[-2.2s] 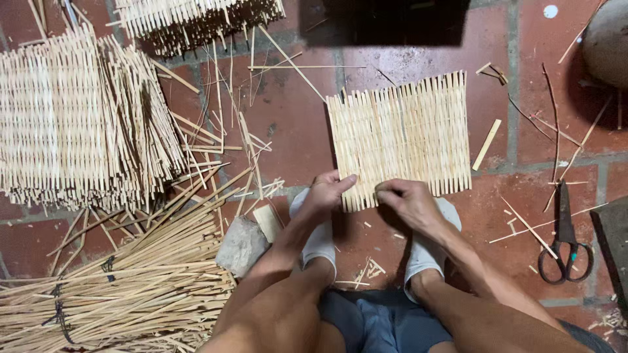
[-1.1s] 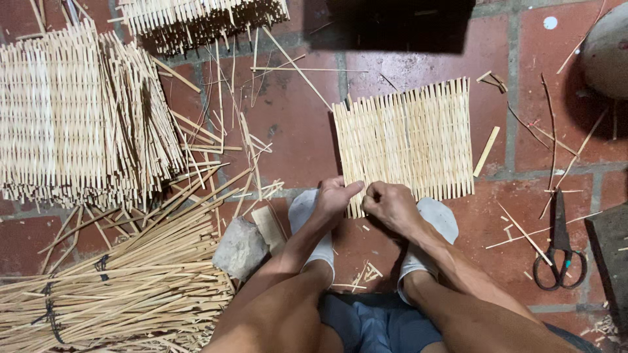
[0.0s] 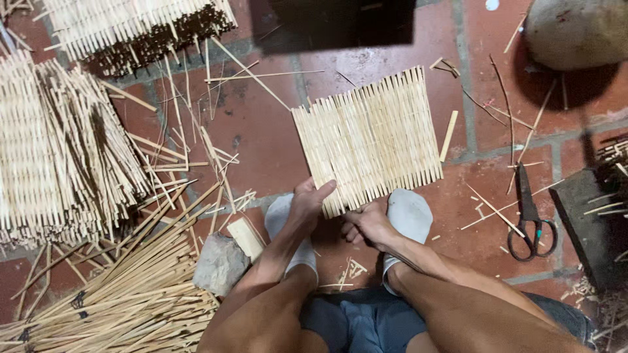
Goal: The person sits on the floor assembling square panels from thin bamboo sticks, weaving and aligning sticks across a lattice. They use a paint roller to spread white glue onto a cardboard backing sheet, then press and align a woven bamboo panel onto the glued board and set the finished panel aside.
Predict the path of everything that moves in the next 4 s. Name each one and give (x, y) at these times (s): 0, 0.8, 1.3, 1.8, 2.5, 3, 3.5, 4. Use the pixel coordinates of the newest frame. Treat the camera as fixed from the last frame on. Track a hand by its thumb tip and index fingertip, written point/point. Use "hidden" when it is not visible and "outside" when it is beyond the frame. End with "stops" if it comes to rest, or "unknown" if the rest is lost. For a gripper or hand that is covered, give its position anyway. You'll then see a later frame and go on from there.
woven bamboo panel: (369, 141) (359, 126) stops
left hand: (333, 183)/(338, 177) (306, 168)/(297, 171) (351, 165)/(361, 149) (352, 164)/(357, 150) (352, 165)/(357, 151) (352, 165)/(357, 152) (350, 163)/(363, 150) (351, 162)/(366, 146)
right hand: (344, 212)/(340, 220) (404, 161)/(406, 160) (370, 167)/(371, 169) (377, 169)/(380, 168) (376, 173)/(372, 174) (377, 170)/(375, 173) (379, 171)/(379, 170) (374, 178)/(372, 177)

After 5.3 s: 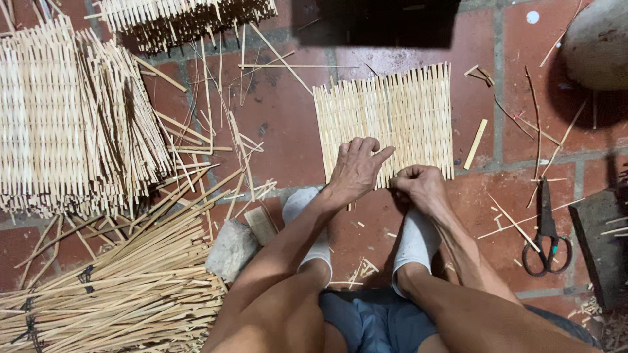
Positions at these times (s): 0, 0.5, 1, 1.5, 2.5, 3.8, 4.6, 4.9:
right hand: (396, 181)/(398, 182) (401, 184)/(404, 179) (396, 181)/(397, 182) (394, 174)/(396, 175) (398, 183)/(396, 178) (395, 184)/(395, 188) (396, 183)/(394, 187) (405, 195)/(402, 188)

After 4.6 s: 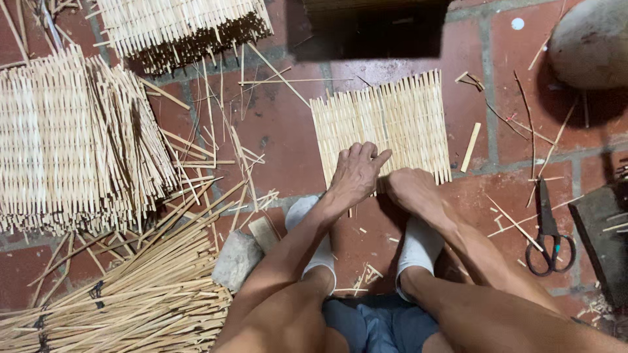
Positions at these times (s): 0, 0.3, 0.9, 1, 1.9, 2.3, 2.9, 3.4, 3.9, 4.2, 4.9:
left hand: (369, 167)/(389, 150) (373, 167)/(388, 155) (332, 163)/(318, 139) (335, 165)/(323, 141) (318, 172)/(307, 146) (311, 177)/(309, 156) (312, 181)/(307, 160) stops
right hand: (394, 188)/(392, 192) (403, 199)/(401, 193) (444, 153)/(447, 144) (443, 154)/(450, 142) outside outside outside outside outside outside outside

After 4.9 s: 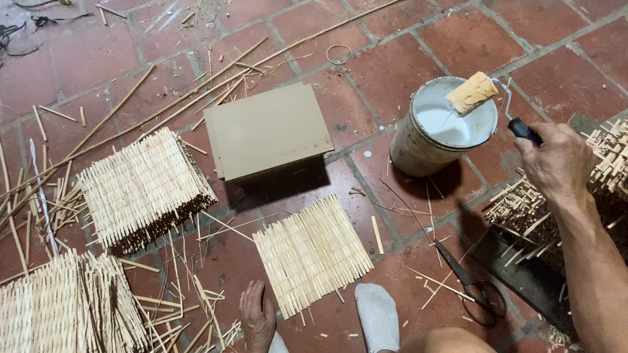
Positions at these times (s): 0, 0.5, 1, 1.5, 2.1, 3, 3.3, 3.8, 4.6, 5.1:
small paint roller: (471, 93) (472, 94) (466, 107) (474, 82) (294, 107) (238, 122) (285, 103) (247, 105) (241, 97) (315, 86)
left hand: (266, 300)/(259, 282) (266, 300)/(259, 282) (266, 299)/(260, 282) (280, 278)/(279, 264) (318, 257)/(315, 239) stops
right hand: (518, 143)/(529, 136) (518, 143)/(531, 133) (501, 159)/(494, 159) (497, 150)/(492, 146) (347, 121)/(346, 106) (285, 104)/(282, 96) (321, 84)/(316, 71) (288, 79)/(279, 71) (281, 76)/(279, 70) (358, 76)/(359, 60)

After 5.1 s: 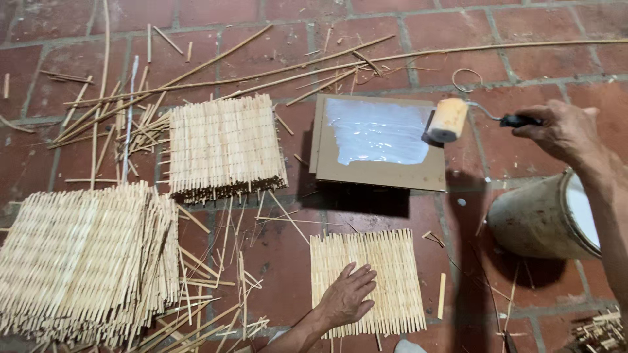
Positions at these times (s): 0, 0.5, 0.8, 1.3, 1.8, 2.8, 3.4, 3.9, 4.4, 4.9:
small paint roller: (447, 121) (326, 101) (423, 108) (450, 138) (333, 142) (320, 158) (459, 179) (334, 142) (328, 108) (326, 161)
left hand: (372, 305)/(373, 284) (372, 302)/(373, 281) (372, 304)/(373, 283) (372, 305)/(374, 284) (372, 302)/(374, 283) (372, 301)/(373, 281) (370, 302)/(372, 282) (370, 301)/(372, 281) (368, 299)/(367, 285) (359, 298)/(367, 280)
right hand: (512, 131)/(519, 113) (382, 96)/(377, 84) (481, 115)/(482, 102) (517, 145)/(519, 127) (397, 144)/(393, 131) (384, 162)/(380, 147) (516, 208)/(516, 187) (392, 158)/(397, 146) (342, 152)/(356, 160) (340, 224)/(355, 223)

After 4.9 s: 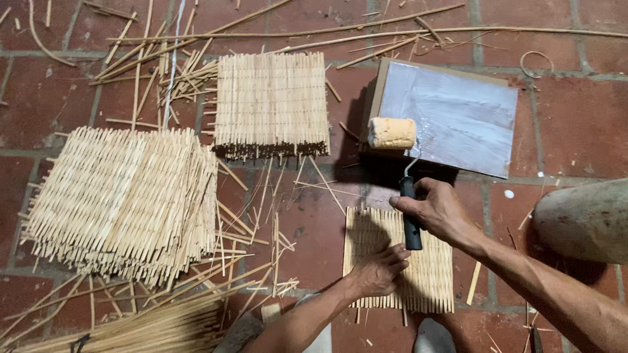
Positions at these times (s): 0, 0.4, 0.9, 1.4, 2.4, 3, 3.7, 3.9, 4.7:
small paint roller: (392, 133) (417, 69) (486, 108) (523, 149) outside outside hidden hidden hidden
cardboard backing sheet: (446, 119) (446, 119) (446, 119) (446, 119) (446, 119) (446, 119) (455, 130) (477, 122) (406, 270)
left hand: (393, 277)/(403, 262) (402, 279)/(406, 263) (402, 285)/(407, 267) (403, 286)/(408, 269) (403, 287)/(408, 271) (357, 140)/(356, 136) (384, 86)/(388, 99) (400, 74)/(397, 99) (335, 276)/(332, 272)
right hand: (396, 201)/(408, 203) (429, 128)/(443, 131) (510, 165)/(516, 170) (530, 212)/(535, 206) outside (610, 215)/(606, 203) (528, 142)/(517, 138) (566, 151)/(553, 133) (476, 303)/(479, 276)

